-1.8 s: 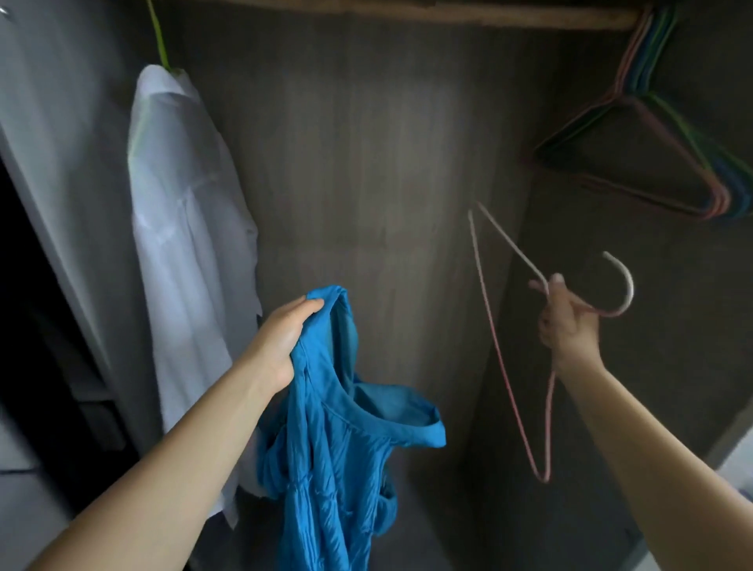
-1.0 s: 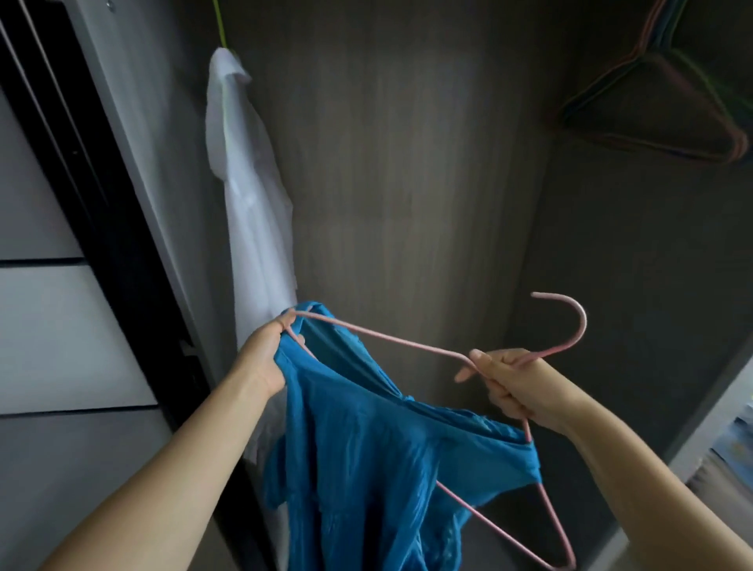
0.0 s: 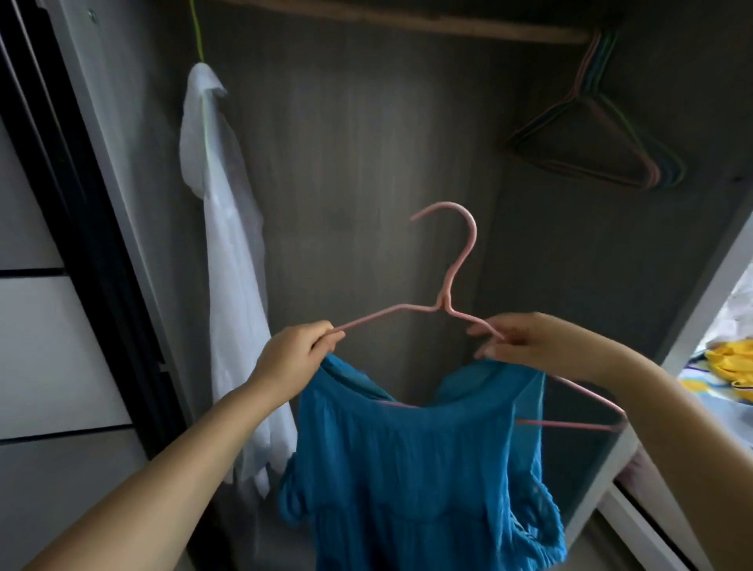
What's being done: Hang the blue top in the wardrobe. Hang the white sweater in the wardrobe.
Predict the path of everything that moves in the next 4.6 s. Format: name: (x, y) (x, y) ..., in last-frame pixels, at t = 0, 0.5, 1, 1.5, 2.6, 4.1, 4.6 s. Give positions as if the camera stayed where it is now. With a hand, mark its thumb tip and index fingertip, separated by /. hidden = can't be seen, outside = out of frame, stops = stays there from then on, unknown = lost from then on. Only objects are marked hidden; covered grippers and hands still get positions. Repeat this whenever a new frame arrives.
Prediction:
blue sleeveless top: (412, 477) (401, 421) (317, 230) (300, 284) (339, 377) stops
pink hanger: (445, 330) (413, 260) (307, 28) (271, 50) hidden hidden hidden
left hand: (336, 332)/(324, 356) (323, 266)/(324, 274) (397, 266)/(338, 224) (265, 269)/(269, 274) (564, 450)/(570, 457) outside outside
right hand: (482, 352)/(468, 344) (532, 328)/(529, 347) (355, 124)/(369, 111) (273, 149)/(270, 144) (622, 462)/(605, 449) outside outside

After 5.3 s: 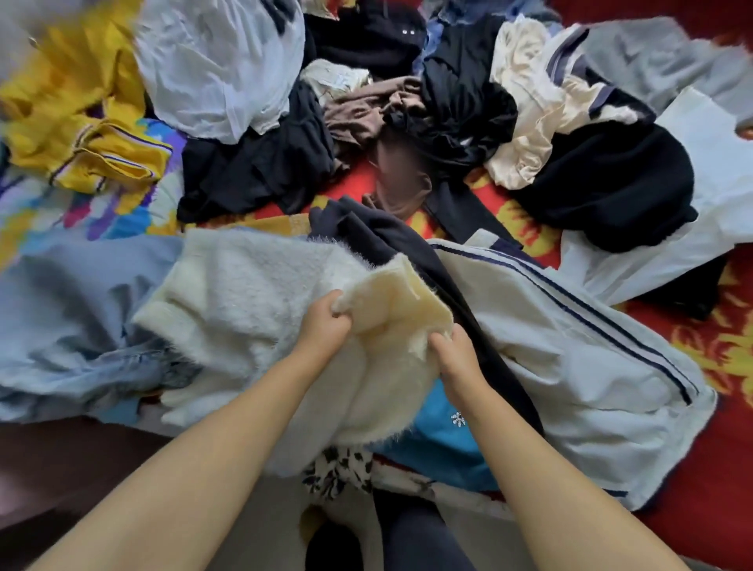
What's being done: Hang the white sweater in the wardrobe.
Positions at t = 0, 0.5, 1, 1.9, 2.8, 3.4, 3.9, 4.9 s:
fuzzy white sweater: (312, 341) (249, 426) outside outside outside outside outside outside
left hand: (339, 315)/(349, 317) (112, 526)/(138, 463) outside unknown
right hand: (428, 347)/(420, 342) (156, 507)/(206, 547) unknown

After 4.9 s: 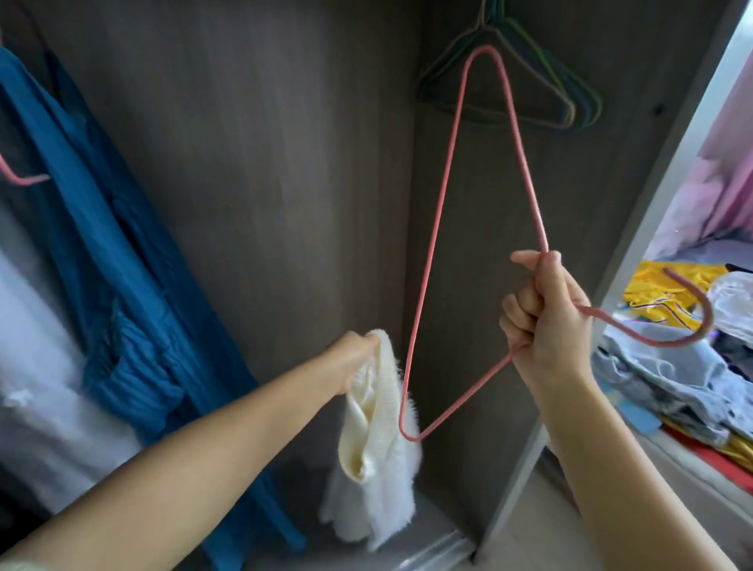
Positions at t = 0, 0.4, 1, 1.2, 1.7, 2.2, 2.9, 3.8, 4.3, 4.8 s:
fuzzy white sweater: (371, 447) (400, 443) (437, 431) (428, 428) (434, 446) (430, 455) (426, 484) (473, 438) (379, 330) (167, 122)
pink hanger: (494, 271) (537, 275) (467, 312) (490, 307) (534, 280) (472, 380) (465, 404) (422, 283) (318, 157) outside
left hand: (374, 337)/(377, 352) (409, 310)/(417, 314) (384, 274)/(395, 281) (342, 271)/(357, 287) (412, 244)/(417, 252) (341, 305)/(346, 304) (338, 324)/(334, 334) (388, 311)/(386, 298) (288, 188)/(283, 175) (200, 95)/(147, 50)
right hand: (547, 251)/(510, 258) (560, 311)/(524, 326) (479, 329)/(471, 361) (508, 313)/(499, 355) (522, 277)/(514, 324) (471, 385)/(477, 432) (454, 406)/(462, 451) (401, 310)/(391, 320) (405, 214)/(407, 251) outside

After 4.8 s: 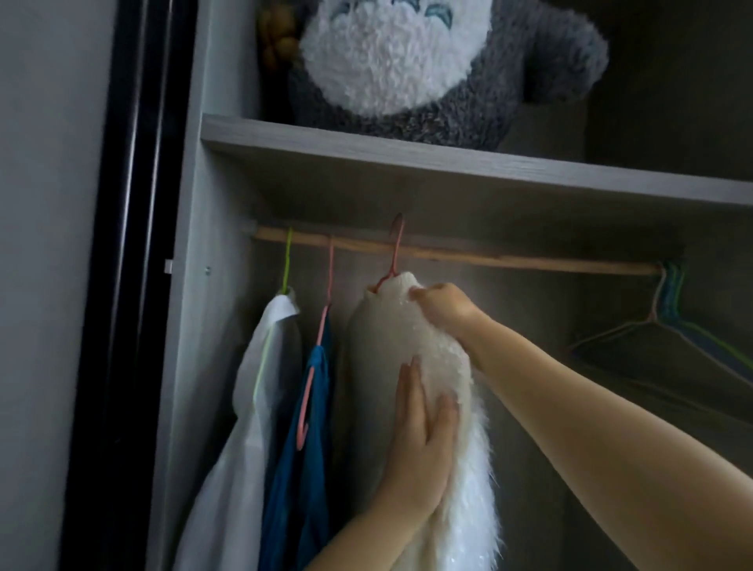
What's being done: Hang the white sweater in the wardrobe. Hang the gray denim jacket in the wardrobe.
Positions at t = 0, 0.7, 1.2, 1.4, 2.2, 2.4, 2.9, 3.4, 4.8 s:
fuzzy white sweater: (412, 400) (446, 492) outside stops
pink hanger: (392, 271) (359, 292) stops
left hand: (444, 391)/(411, 353) (459, 417)/(444, 381) outside unknown
right hand: (410, 287)/(410, 303) (469, 362)/(469, 353) outside unknown

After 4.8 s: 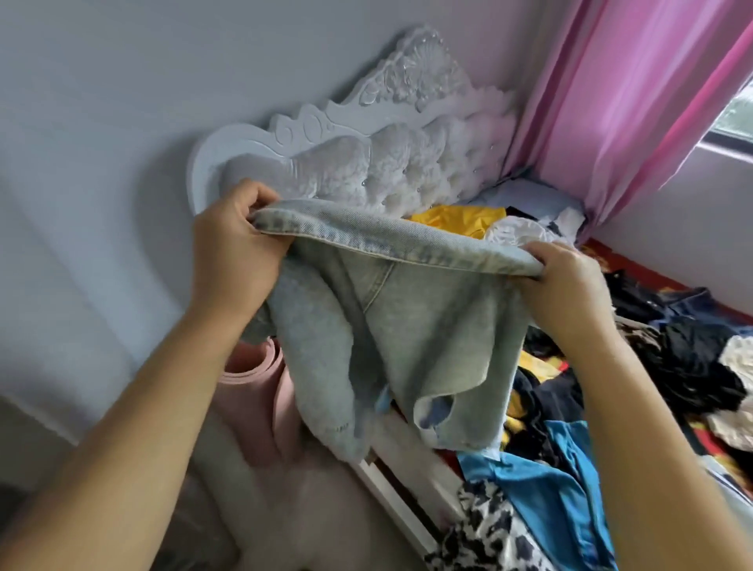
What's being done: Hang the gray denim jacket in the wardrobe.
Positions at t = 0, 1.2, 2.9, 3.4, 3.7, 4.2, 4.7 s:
gray denim jacket: (394, 318) hidden hidden hidden hidden outside outside

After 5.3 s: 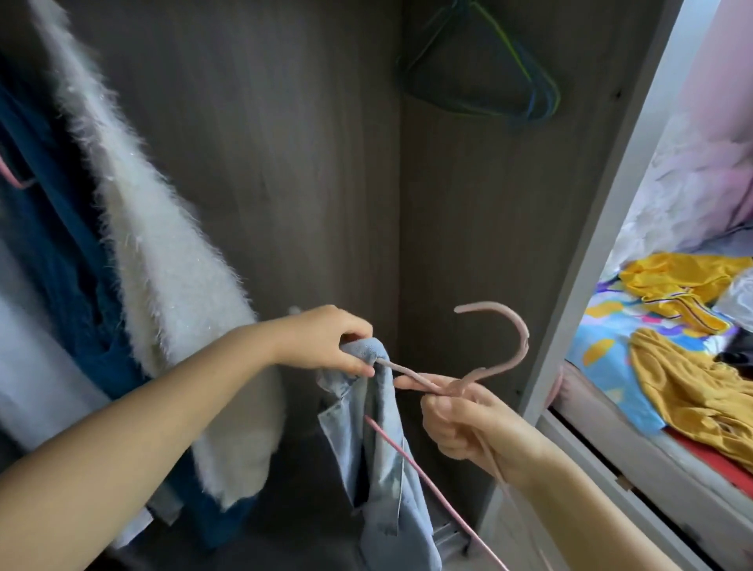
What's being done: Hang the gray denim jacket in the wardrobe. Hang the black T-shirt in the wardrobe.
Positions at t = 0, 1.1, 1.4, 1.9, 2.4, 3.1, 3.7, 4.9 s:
gray denim jacket: (376, 459) (365, 400) (389, 403) (396, 413) (379, 388) (356, 300) (149, 194) (383, 447)
pale pink hanger: (453, 418) (455, 351) (411, 310) (392, 304) (362, 258) (302, 145) outside hidden
left hand: (376, 371)/(353, 356) (363, 331)/(344, 327) (320, 300)/(312, 303) (329, 304)/(292, 315) (295, 297)/(276, 317) (288, 255)/(265, 212) (149, 107)/(155, 83) (695, 477)/(710, 473)
right hand: (429, 398)/(396, 387) (478, 343)/(483, 358) (481, 362)/(506, 354) (525, 312)/(525, 320) (408, 350)/(405, 292) (383, 222)/(367, 233) (133, 13)/(134, 36) outside

